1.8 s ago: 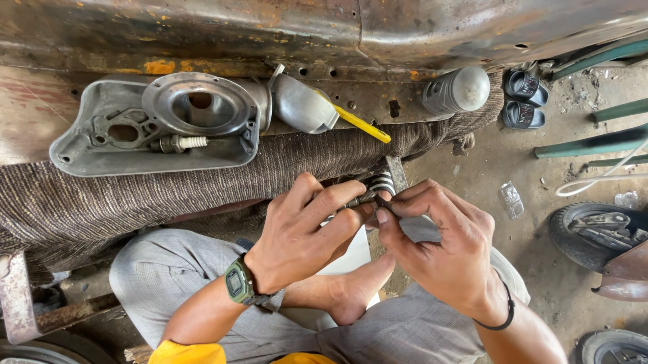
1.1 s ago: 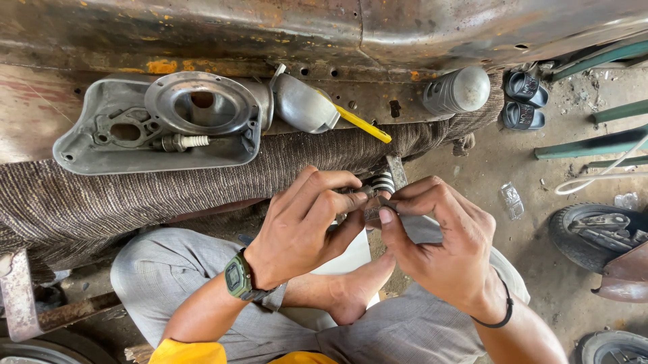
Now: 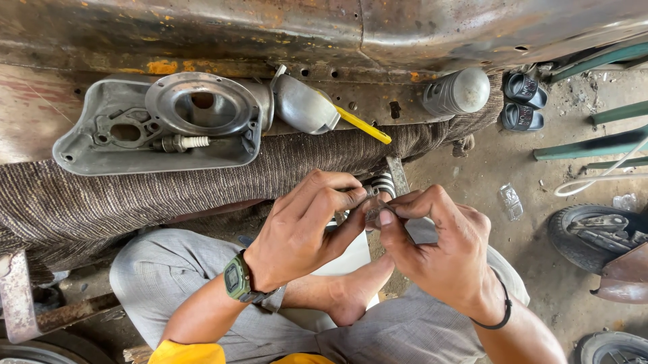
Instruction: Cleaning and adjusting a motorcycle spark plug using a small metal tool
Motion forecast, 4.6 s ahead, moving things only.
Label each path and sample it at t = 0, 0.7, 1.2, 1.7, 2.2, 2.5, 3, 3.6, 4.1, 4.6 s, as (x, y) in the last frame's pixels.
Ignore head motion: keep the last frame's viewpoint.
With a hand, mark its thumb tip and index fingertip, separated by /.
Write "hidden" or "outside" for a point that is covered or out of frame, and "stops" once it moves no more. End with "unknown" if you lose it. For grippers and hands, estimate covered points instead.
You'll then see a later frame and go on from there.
small flat dark metal tool: (388, 205) (396, 212) (395, 211) (393, 210) (395, 211) (395, 211) (395, 210) (402, 207) (410, 201) (402, 207)
right hand: (386, 217)/(408, 219) (389, 210)/(408, 212) (388, 211)/(408, 215) (385, 213)/(405, 217) (388, 211)/(409, 216) (388, 213)/(408, 217) (388, 214)/(409, 217) (391, 207)/(407, 201) (400, 198)/(409, 182) (389, 211)/(402, 212)

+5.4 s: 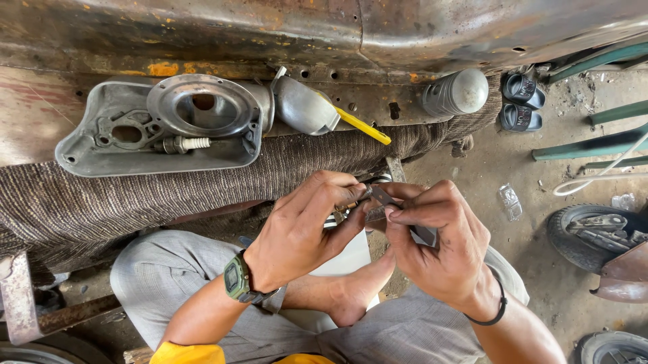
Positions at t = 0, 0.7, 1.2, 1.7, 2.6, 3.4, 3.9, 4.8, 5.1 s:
metal spark plug: (344, 209) (344, 211) (344, 212) (343, 213) (344, 214) (354, 200) (354, 198) (355, 199) (348, 211)
left hand: (363, 211)/(356, 195) (365, 212)/(359, 203) (363, 213)/(356, 199) (364, 212)/(359, 199) (365, 212)/(361, 201) (364, 213)/(364, 206) (367, 212)/(355, 209) (369, 215)/(361, 208) (366, 212)/(360, 202)

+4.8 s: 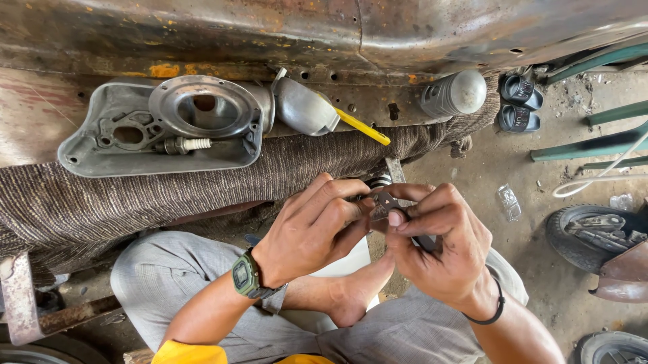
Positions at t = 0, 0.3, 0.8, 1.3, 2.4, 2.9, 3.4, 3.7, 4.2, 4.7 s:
metal spark plug: (355, 200) (348, 212) (345, 215) (345, 214) (346, 216) (348, 214) (356, 200) (359, 205) (357, 201) (346, 214)

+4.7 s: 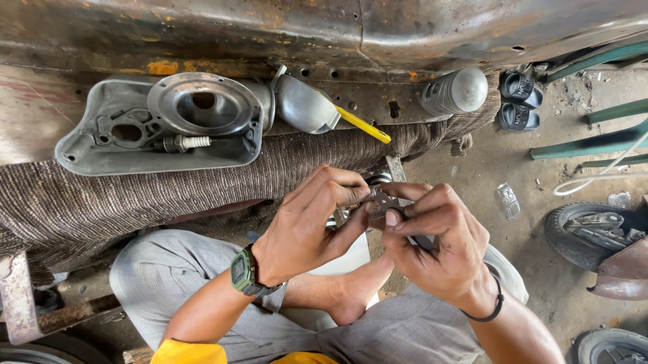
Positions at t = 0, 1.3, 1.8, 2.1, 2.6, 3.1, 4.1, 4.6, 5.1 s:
metal spark plug: (345, 211) (353, 234) (423, 331) outside outside outside outside outside outside
small flat dark metal tool: (400, 210) (417, 236) (524, 343) outside outside outside outside outside outside
left hand: (367, 210)/(359, 200) (351, 233)/(360, 222) (429, 335)/(454, 315) outside outside outside outside outside outside
right hand: (386, 213)/(407, 223) (426, 239)/(425, 228) (565, 340)/(554, 334) outside outside outside outside outside outside

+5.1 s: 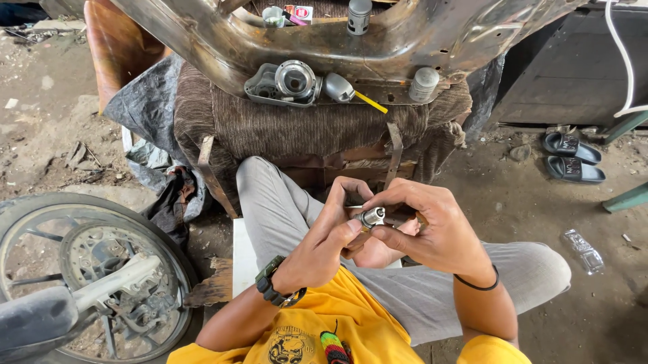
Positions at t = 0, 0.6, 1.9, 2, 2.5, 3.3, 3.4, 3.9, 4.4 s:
metal spark plug: (370, 218) (368, 216) (364, 212) (368, 214) (374, 225) (387, 216) (389, 217) (394, 215) (388, 220)
small flat dark metal tool: (399, 215) (404, 211) (396, 205) (395, 205) (397, 197) (416, 202) (418, 204) stops
left hand: (356, 223)/(372, 196) (359, 227)/(360, 208) (354, 216)/(374, 232) (358, 218)/(378, 231) (366, 217)/(381, 242) (379, 229)/(385, 237) (377, 225)/(383, 245) (376, 220)/(392, 237) (373, 222)/(383, 246)
right hand: (369, 227)/(368, 203) (373, 222)/(373, 203) (373, 216)/(367, 199) (379, 216)/(370, 202) (388, 223)/(378, 208) (399, 218)/(394, 201) (400, 219)/(395, 202) (406, 222)/(399, 200) (404, 217)/(402, 201)

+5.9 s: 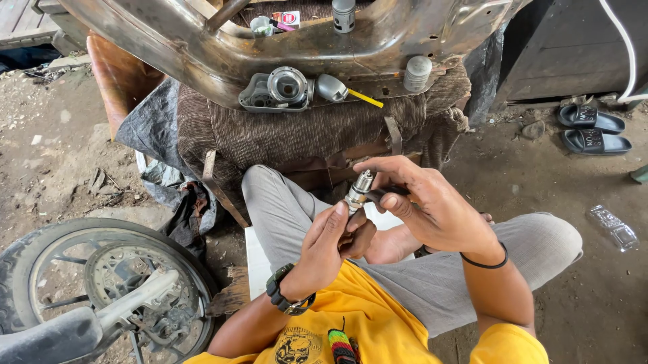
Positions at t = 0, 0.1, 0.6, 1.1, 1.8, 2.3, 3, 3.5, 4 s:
metal spark plug: (358, 191) (356, 190) (362, 198) (359, 200) (365, 196) (368, 205) (361, 208) (357, 205) (355, 199)
small flat dark metal tool: (385, 193) (384, 190) (391, 199) (385, 208) (388, 202) (399, 207) (389, 198) stops
left hand: (339, 203)/(349, 231) (340, 203)/(350, 232) (348, 207)/(357, 235) (346, 210)/(356, 233) (354, 208)/(361, 226) (350, 211)/(363, 236) (344, 211)/(347, 242) (339, 204)/(345, 236) (352, 202)/(373, 196)
right hand: (384, 194)/(358, 160) (383, 193)/(361, 156) (390, 201)/(372, 173) (382, 214)/(372, 176) (381, 206)/(366, 168) (381, 245)/(367, 187) (366, 209)/(367, 198) (367, 200)/(360, 181) (364, 205)/(367, 176)

